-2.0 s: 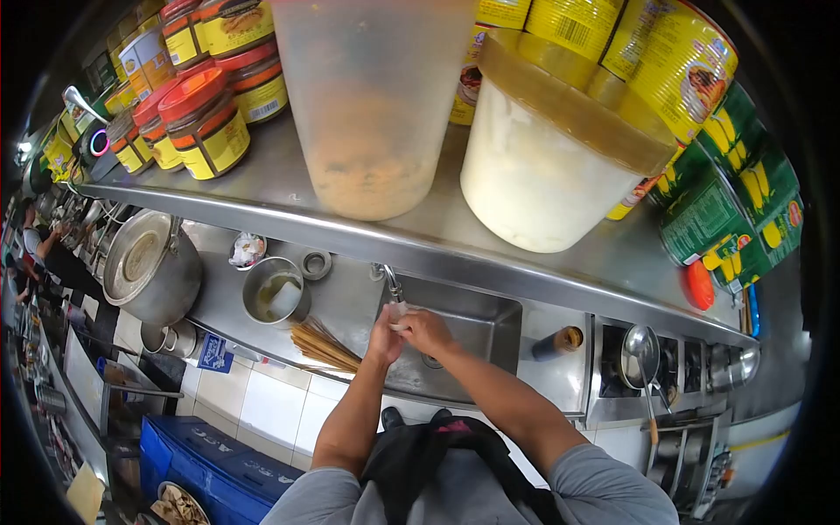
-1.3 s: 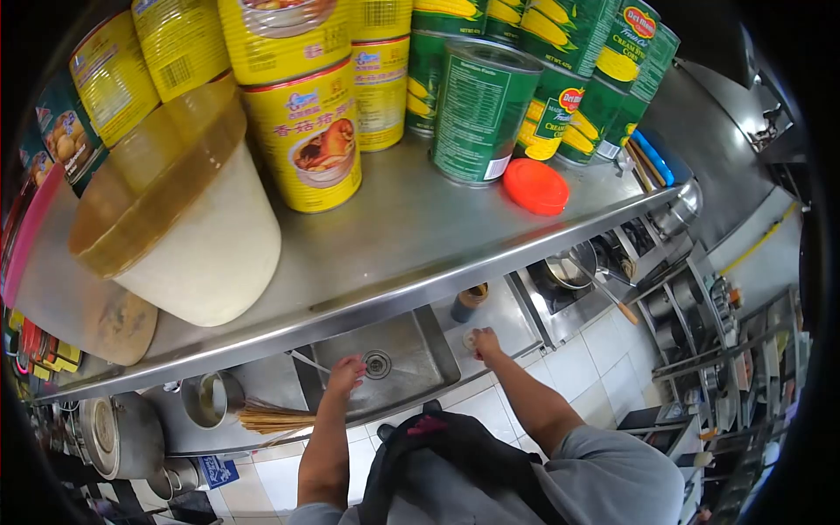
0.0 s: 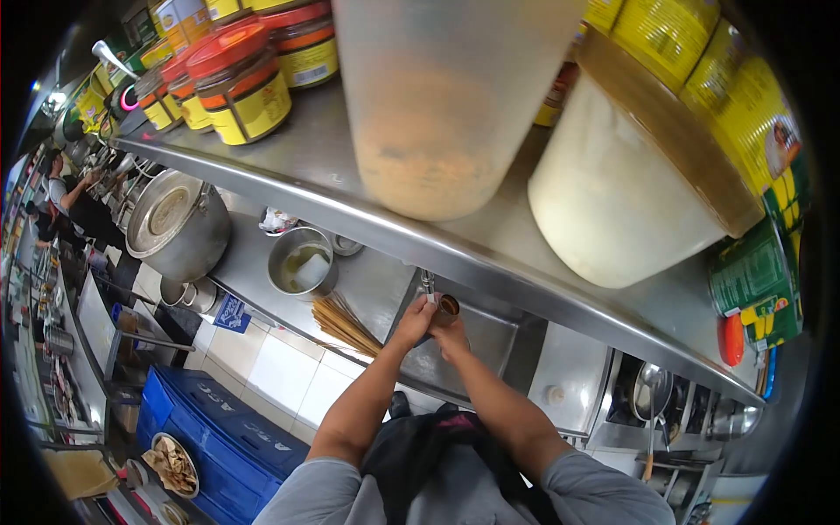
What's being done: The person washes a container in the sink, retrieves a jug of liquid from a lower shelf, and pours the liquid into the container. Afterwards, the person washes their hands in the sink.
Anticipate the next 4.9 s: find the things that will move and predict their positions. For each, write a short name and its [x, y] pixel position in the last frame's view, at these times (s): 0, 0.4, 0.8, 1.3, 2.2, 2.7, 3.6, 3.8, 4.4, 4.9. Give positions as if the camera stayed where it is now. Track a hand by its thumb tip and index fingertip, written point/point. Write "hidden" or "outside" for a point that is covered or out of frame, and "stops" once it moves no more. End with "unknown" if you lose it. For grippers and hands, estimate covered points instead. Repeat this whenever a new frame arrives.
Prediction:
open squeeze bottle of dark sauce: [442, 314] [434, 321] [447, 311] [453, 317] [441, 317] [436, 321] [443, 316] [445, 319] [437, 328] [462, 329]
left hand: [435, 302]/[439, 295] [441, 293]/[443, 294] [442, 334]/[437, 307] [442, 314]/[444, 303] [436, 340]/[427, 303] [432, 308]/[442, 302] [432, 335]/[423, 303] [431, 318]/[433, 304] [438, 306]/[442, 308] [442, 306]/[445, 310]
right hand: [424, 320]/[434, 303] [425, 327]/[433, 307] [433, 317]/[440, 303] [436, 325]/[446, 312] [431, 319]/[443, 305] [427, 329]/[435, 306] [429, 317]/[445, 307] [431, 329]/[441, 308] [429, 344]/[435, 311] [459, 341]/[474, 314]

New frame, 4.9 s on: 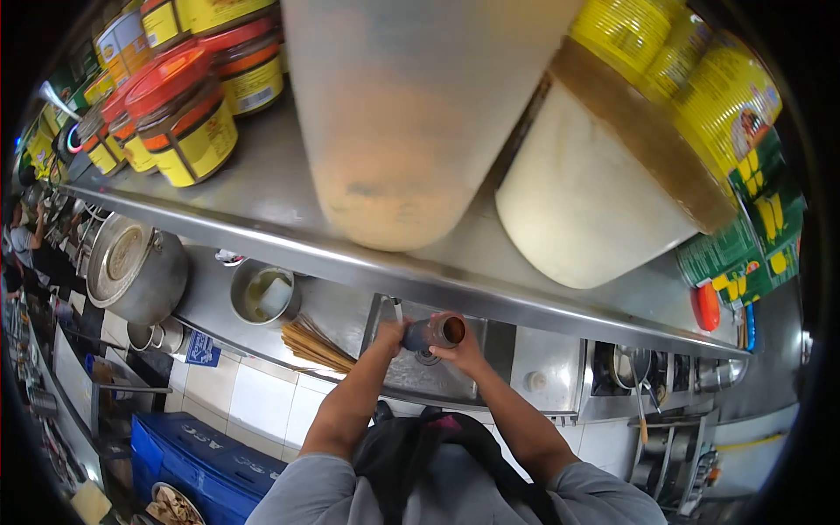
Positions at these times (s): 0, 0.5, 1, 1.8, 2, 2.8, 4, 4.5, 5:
open squeeze bottle of dark sauce: [434, 333] [510, 377] [546, 474] outside outside outside outside outside outside
translucent white bottle cap: [535, 381] [535, 381] [537, 377] [543, 428] [557, 469] outside outside stops
left hand: [410, 313]/[414, 316] [381, 263]/[390, 258] [534, 395]/[556, 384] [551, 449]/[554, 439] [567, 487]/[568, 480] outside outside outside outside
right hand: [433, 347]/[444, 317] [498, 391]/[516, 363] [532, 474]/[558, 470] outside outside outside outside outside outside

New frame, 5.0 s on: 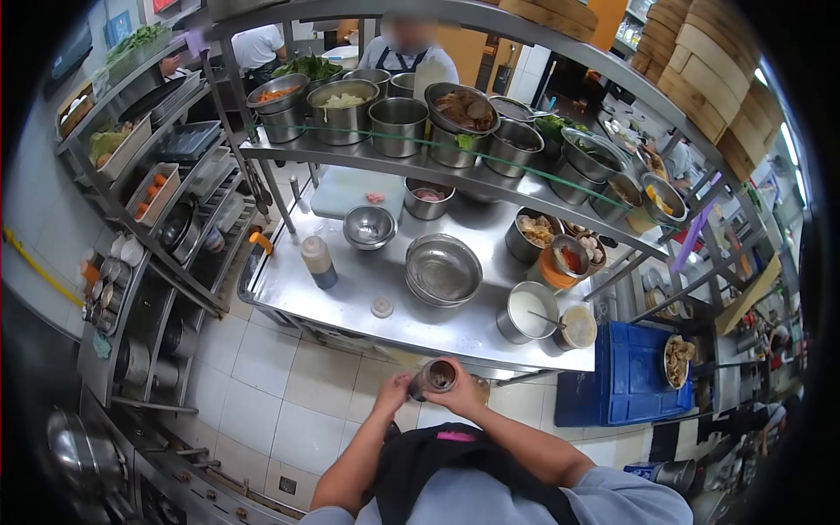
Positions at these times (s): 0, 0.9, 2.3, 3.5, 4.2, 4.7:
open squeeze bottle of dark sauce: [433, 379] [478, 338] [429, 376] [417, 388] [441, 346] [474, 323]
left hand: [403, 370]/[412, 373] [354, 275]/[342, 298] [406, 358]/[418, 362] [399, 366]/[411, 367] [336, 358]/[340, 351] [337, 379]/[340, 375]
right hand: [425, 391]/[438, 359] [469, 341]/[486, 324] [420, 388]/[429, 356] [408, 403]/[410, 369] [432, 358]/[445, 327] [463, 324]/[481, 305]

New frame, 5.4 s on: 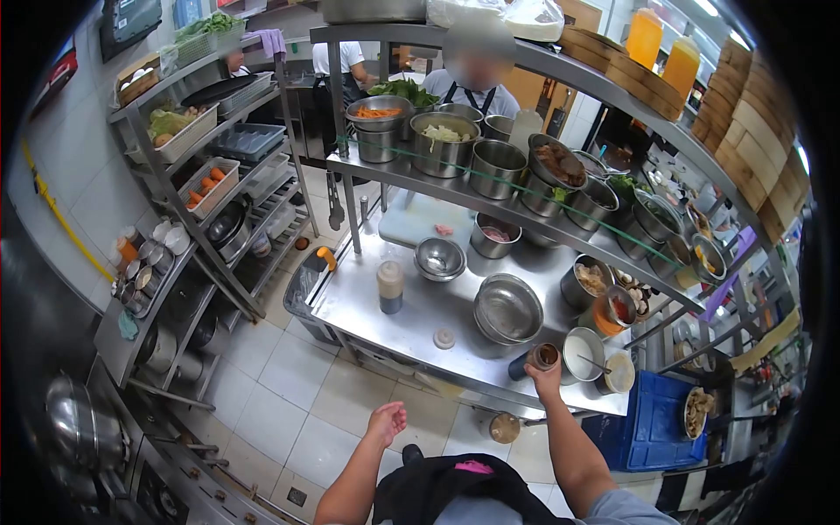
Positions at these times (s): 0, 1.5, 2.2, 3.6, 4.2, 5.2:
left hand: [396, 403]/[400, 399] [271, 357]/[275, 356] [238, 252]/[241, 253] [332, 201]/[329, 205] [365, 188]/[363, 191] [353, 189]/[351, 192]
right hand: [526, 363]/[543, 347] [430, 415]/[426, 412] [350, 323]/[356, 339] [291, 291]/[293, 301] [346, 231]/[360, 241] [347, 231]/[360, 245]

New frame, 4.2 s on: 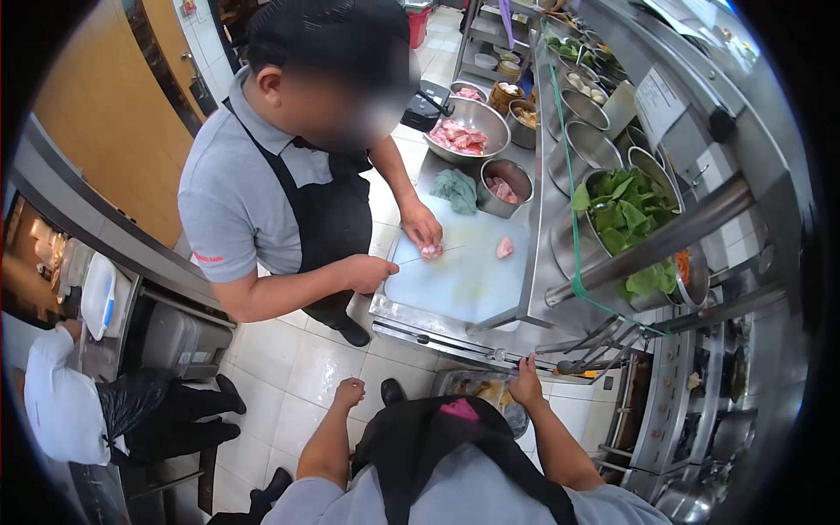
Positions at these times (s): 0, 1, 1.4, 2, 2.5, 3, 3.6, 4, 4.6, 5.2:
left hand: [362, 380]/[363, 384] [364, 400]/[365, 402] [360, 403]/[361, 405] [360, 402]/[360, 404] [361, 404]/[362, 405] [361, 403]/[362, 405] [362, 401]/[363, 405] [461, 334]/[473, 318] [508, 272]/[499, 242] [518, 251]/[517, 253]

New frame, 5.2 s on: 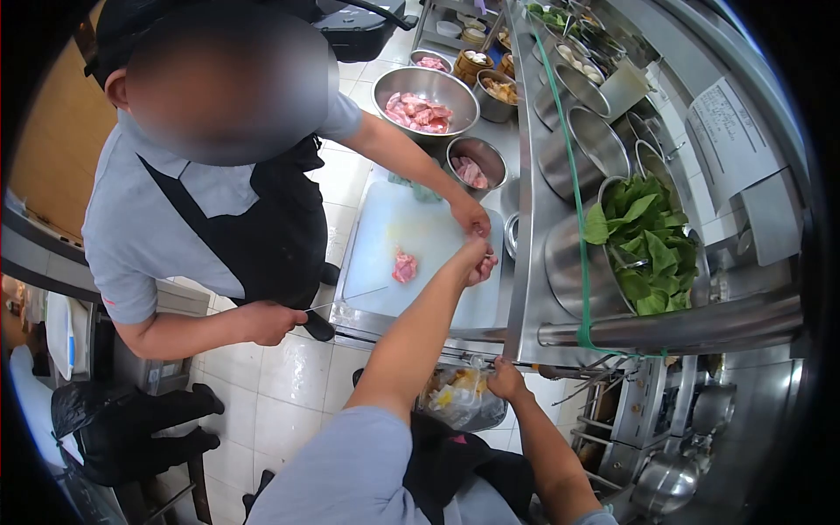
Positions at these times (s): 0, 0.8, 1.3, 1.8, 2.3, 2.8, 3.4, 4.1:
left hand: [493, 246]/[491, 248] [386, 409]/[385, 409] [352, 424]/[351, 423] [352, 422]/[350, 420] [350, 423]/[348, 421] [381, 431]/[374, 435] [455, 315]/[443, 282] [442, 391]/[441, 369]

